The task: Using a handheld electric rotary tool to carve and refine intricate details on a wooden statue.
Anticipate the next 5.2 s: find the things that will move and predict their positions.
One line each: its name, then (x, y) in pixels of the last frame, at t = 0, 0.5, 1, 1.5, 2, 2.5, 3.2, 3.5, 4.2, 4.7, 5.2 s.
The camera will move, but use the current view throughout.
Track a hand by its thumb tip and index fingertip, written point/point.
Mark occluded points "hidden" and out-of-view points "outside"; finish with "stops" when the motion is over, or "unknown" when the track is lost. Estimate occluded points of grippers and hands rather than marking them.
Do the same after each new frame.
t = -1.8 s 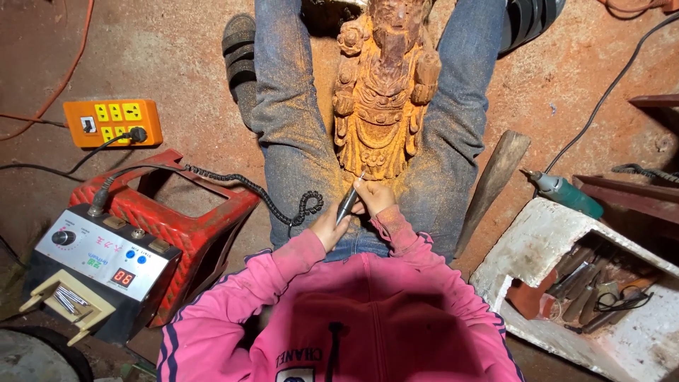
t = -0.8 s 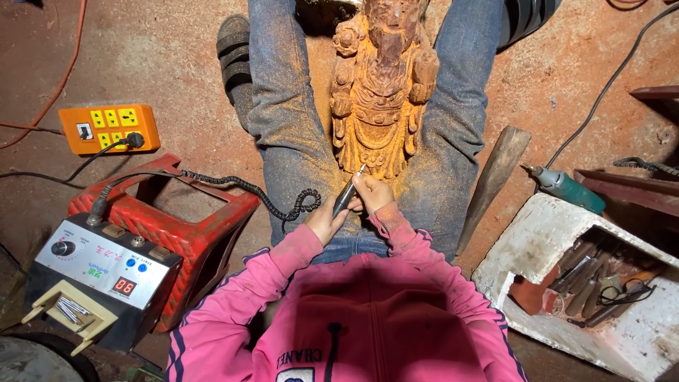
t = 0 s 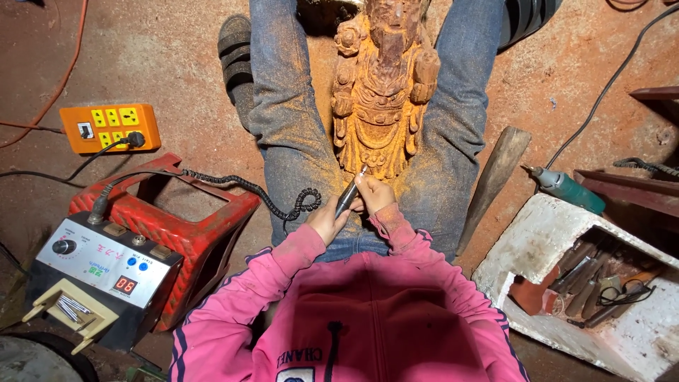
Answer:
black rotary carving handpiece with coiled cord: (347, 196) (351, 198) (368, 211) (370, 211) (365, 209) (347, 201) (345, 197) (350, 200) (356, 199) (354, 198) (357, 205)
left hand: (350, 214)/(342, 208) (356, 214)/(348, 211) (383, 223)/(376, 220) (382, 222)/(374, 219) (373, 221)/(367, 215) (347, 216)/(343, 209) (348, 210)/(341, 208) (354, 212)/(347, 211) (361, 213)/(350, 213) (359, 211)/(351, 210) (356, 215)/(358, 216)

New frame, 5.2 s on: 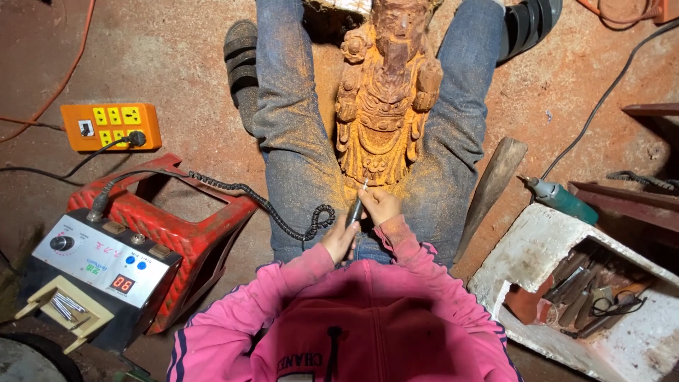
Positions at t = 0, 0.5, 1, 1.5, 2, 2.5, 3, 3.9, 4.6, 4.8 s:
black rotary carving handpiece with coiled cord: (355, 211) (386, 214) (391, 220) stops
left hand: (354, 221)/(356, 222) (390, 219)/(389, 220) (405, 230)/(403, 224) (405, 227)/(402, 222) (406, 227)/(402, 222) (403, 227)/(400, 220) (404, 225)/(400, 219) (404, 230)/(401, 228) (414, 238)/(406, 240) (403, 229)/(399, 224)
right hand: (360, 189)/(362, 203) (376, 188)/(380, 197) (375, 194)/(388, 206) (376, 193)/(388, 204) (375, 194)/(385, 203) (375, 192)/(384, 200) (375, 191)/(385, 199) (372, 197)/(384, 204) stops

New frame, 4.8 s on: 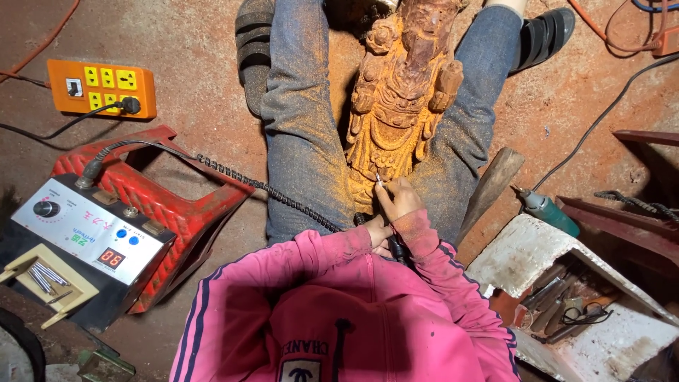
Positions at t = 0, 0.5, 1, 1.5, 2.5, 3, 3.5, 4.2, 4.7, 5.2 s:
left hand: (402, 225)/(397, 221) (399, 221)/(393, 221) (394, 226)/(386, 227) (400, 228)/(394, 226) (394, 228)/(392, 222) (395, 226)/(388, 227) (394, 224)/(386, 227) (385, 230)/(375, 231) (385, 228)/(376, 228) (392, 231)/(385, 231)

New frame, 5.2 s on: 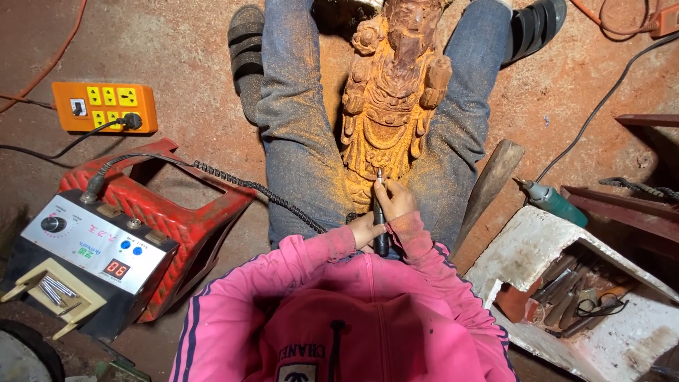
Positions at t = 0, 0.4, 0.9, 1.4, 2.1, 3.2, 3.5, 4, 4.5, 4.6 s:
black rotary carving handpiece with coiled cord: (380, 213) (393, 216) (396, 215) (387, 212) (403, 216) (402, 213) (403, 214) (405, 216) (397, 212) (395, 211)
left hand: (390, 227)/(383, 227) (402, 229)/(403, 222) (404, 226)/(405, 218) (400, 227)/(394, 222) (412, 231)/(409, 220) (413, 227)/(411, 213) (413, 227)/(411, 214) (413, 228)/(413, 214) (407, 225)/(402, 215) (406, 224)/(402, 215)
right hand: (377, 183)/(382, 196) (377, 185)/(391, 194) (380, 184)/(393, 194) (382, 181)/(390, 190) (381, 186)/(394, 198) (382, 186)/(397, 195) (381, 186)/(396, 194) (383, 187)/(396, 196) (381, 180)/(393, 194) (380, 181)/(391, 191)

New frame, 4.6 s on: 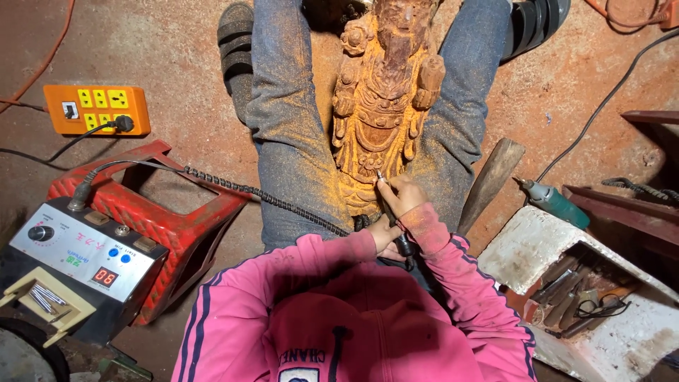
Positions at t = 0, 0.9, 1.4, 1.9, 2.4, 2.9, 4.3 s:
black rotary carving handpiece with coiled cord: (393, 215) (374, 199) (352, 195) (351, 194) (351, 198) (353, 196) (420, 204)
left hand: (404, 229)/(400, 219) (380, 230)/(370, 219) (359, 209)/(347, 206) (354, 209)/(340, 207) (363, 215)/(345, 217) (360, 212)/(343, 212) (446, 221)/(444, 212)
right hand: (377, 185)/(388, 195) (383, 176)/(380, 190) (368, 177)/(362, 183) (367, 177)/(360, 186) (365, 180)/(360, 186) (368, 179)/(361, 184) (388, 188)/(402, 187)

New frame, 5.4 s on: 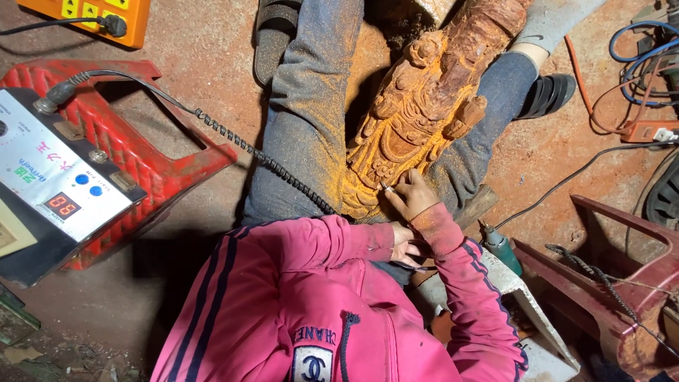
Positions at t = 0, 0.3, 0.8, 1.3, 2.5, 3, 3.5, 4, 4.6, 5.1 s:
black rotary carving handpiece with coiled cord: (407, 218) (408, 216) (385, 199) (343, 192) (345, 191) (354, 196) (373, 214) stops
left hand: (427, 241)/(417, 231) (423, 242)/(410, 231) (381, 215)/(372, 209) (344, 208)/(335, 195) (345, 206)/(336, 196) (351, 213)/(347, 210) (378, 232)/(370, 230) (376, 230)/(369, 225) (377, 230)/(370, 225) (382, 230)/(373, 227)
right hand: (386, 195)/(397, 197) (388, 193)/(400, 196) (404, 179)/(397, 198) (362, 175)/(355, 185) (365, 172)/(355, 182) (370, 177)/(362, 188) (380, 182)/(378, 199) stops

